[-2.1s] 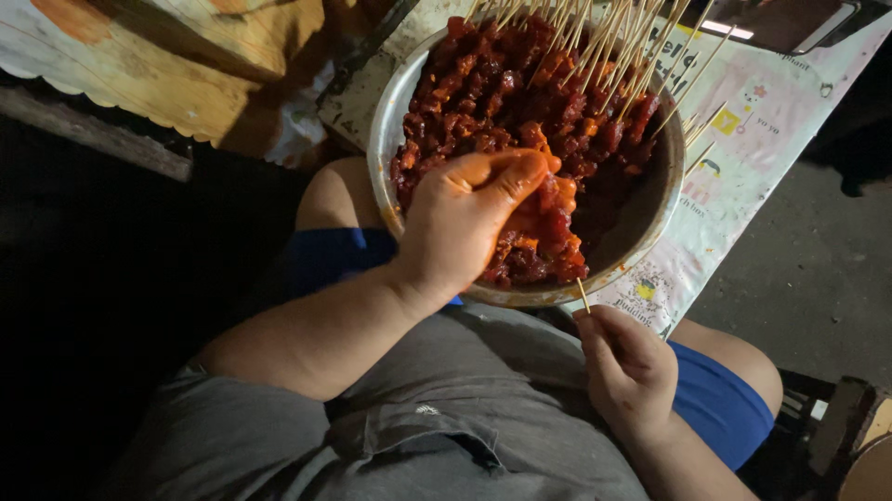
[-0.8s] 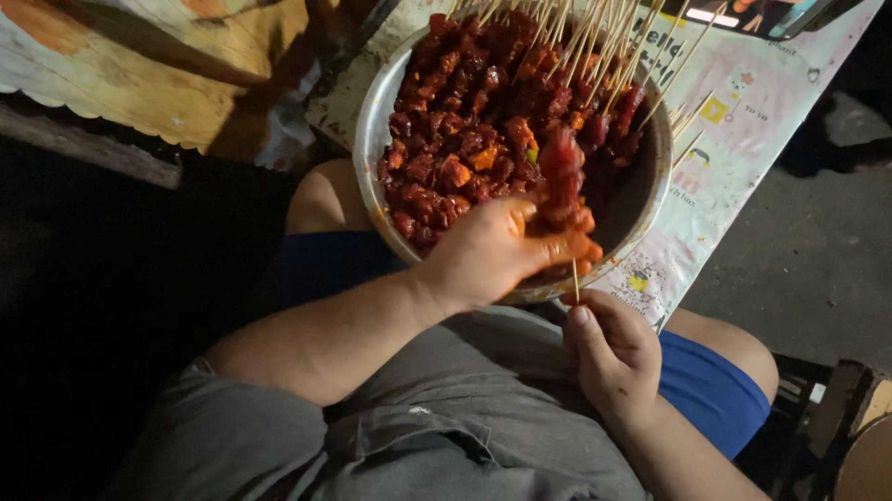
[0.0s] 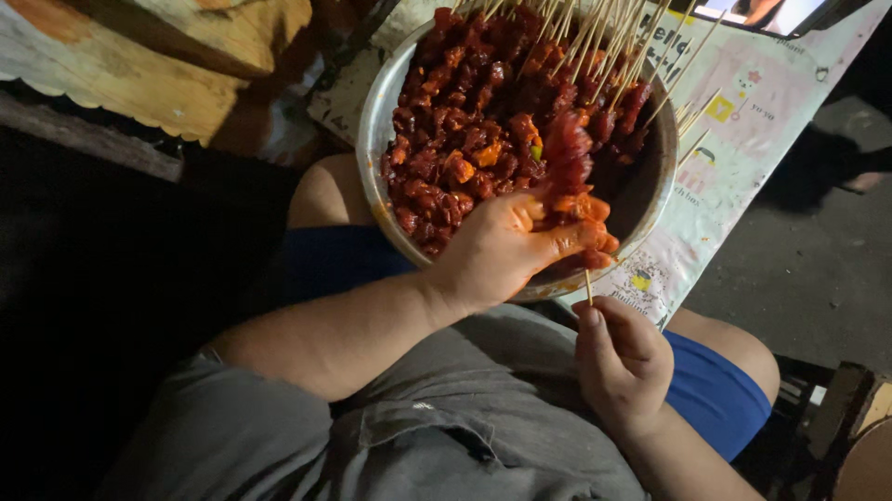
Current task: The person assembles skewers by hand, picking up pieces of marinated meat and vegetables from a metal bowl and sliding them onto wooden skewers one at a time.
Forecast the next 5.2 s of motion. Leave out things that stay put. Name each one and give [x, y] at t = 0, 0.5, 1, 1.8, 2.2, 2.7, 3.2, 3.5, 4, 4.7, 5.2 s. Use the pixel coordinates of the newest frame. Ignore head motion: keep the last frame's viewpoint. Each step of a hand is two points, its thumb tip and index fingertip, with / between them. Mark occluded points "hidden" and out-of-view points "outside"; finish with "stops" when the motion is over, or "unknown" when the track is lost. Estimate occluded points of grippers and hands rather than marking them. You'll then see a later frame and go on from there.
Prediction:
wooden skewer loaded with red meat: [576, 206] [571, 215] [571, 215] [553, 223] [556, 219] [612, 197] [678, 135] [625, 120] [619, 122] stops
left hand: [580, 232]/[600, 225] [554, 185]/[578, 182] [570, 222]/[590, 217] [543, 179]/[561, 176] [557, 204]/[572, 204] [502, 157]/[479, 88] [494, 183]/[482, 149] [498, 186]/[488, 147] [496, 185]/[483, 143] [492, 178]/[479, 142] [396, 87]/[388, 50]
right hand: [587, 318]/[582, 309] [587, 321]/[580, 316] [587, 322]/[580, 317] [580, 327]/[575, 322] [586, 326]/[577, 322] [639, 303]/[633, 284] [813, 64]/[824, 61] [652, 65]/[650, 66] [703, 162]/[710, 178] [652, 171]/[647, 185] [647, 173]/[640, 186]

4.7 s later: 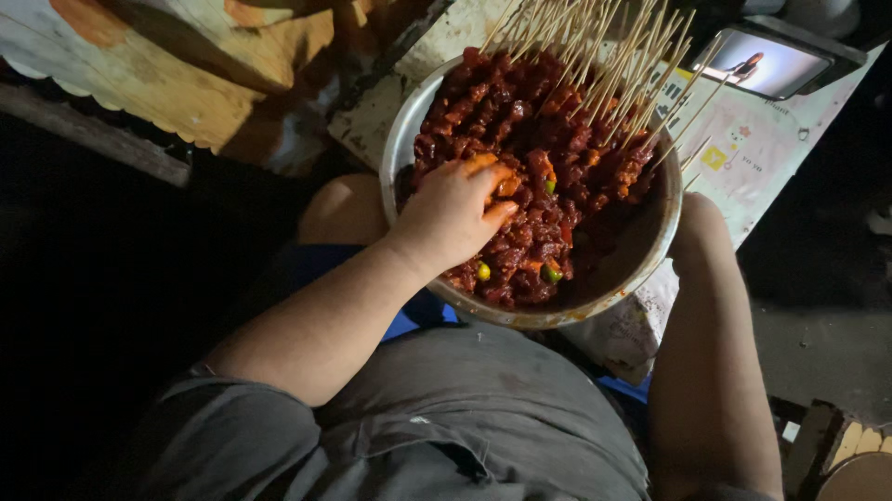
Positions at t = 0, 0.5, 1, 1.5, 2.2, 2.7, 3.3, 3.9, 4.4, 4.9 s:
thin wooden skewer: hidden hidden hidden hidden [764, 251] [582, 267] [556, 265] [553, 269] [555, 275] [562, 273]
piece of marinated meat: hidden hidden hidden [500, 177] [502, 187] [531, 223] [531, 203] [534, 211] [545, 236] [546, 233]
left hand: [510, 206]/[500, 170] [432, 113]/[429, 78] [507, 201]/[489, 195] [511, 183]/[506, 169] [514, 192]/[510, 180] [522, 194]/[550, 195] [529, 192]/[544, 198] [537, 209]/[546, 210] [548, 237]/[553, 233] [553, 244]/[556, 236]
right hand: [658, 213]/[651, 226] [652, 214]/[644, 225] [652, 213]/[645, 222] [666, 204]/[656, 214] [754, 280]/[731, 273] [600, 343]/[586, 333] [579, 339]/[565, 328] [580, 345]/[566, 332] stops

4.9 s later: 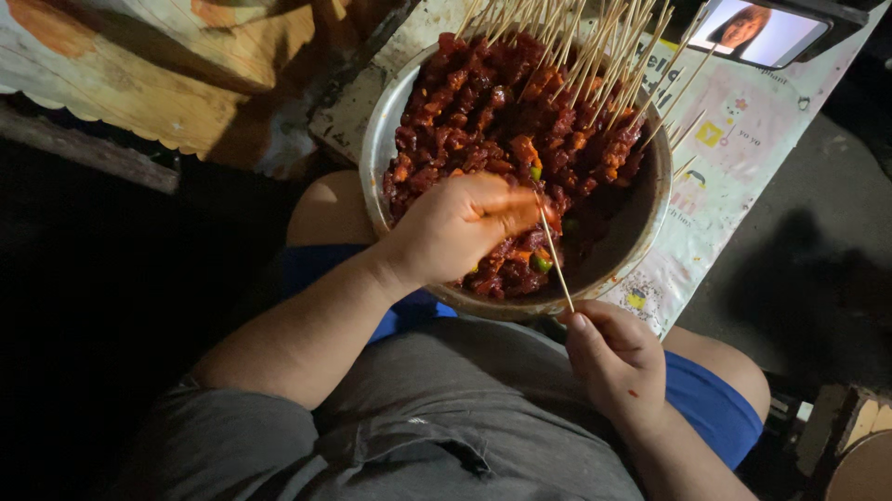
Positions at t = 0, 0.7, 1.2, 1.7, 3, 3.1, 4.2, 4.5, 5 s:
piece of marinated meat: [531, 212] [515, 179] [523, 189] [529, 210] [538, 207] [539, 209] [541, 209] [519, 174] [525, 188]
left hand: [538, 222]/[542, 215] [500, 165]/[523, 153] [518, 178]/[537, 165] [539, 205]/[552, 197] [531, 192]/[559, 190] [531, 192]/[560, 184] [534, 191]/[565, 194] [504, 154]/[535, 157] [511, 162]/[547, 181]

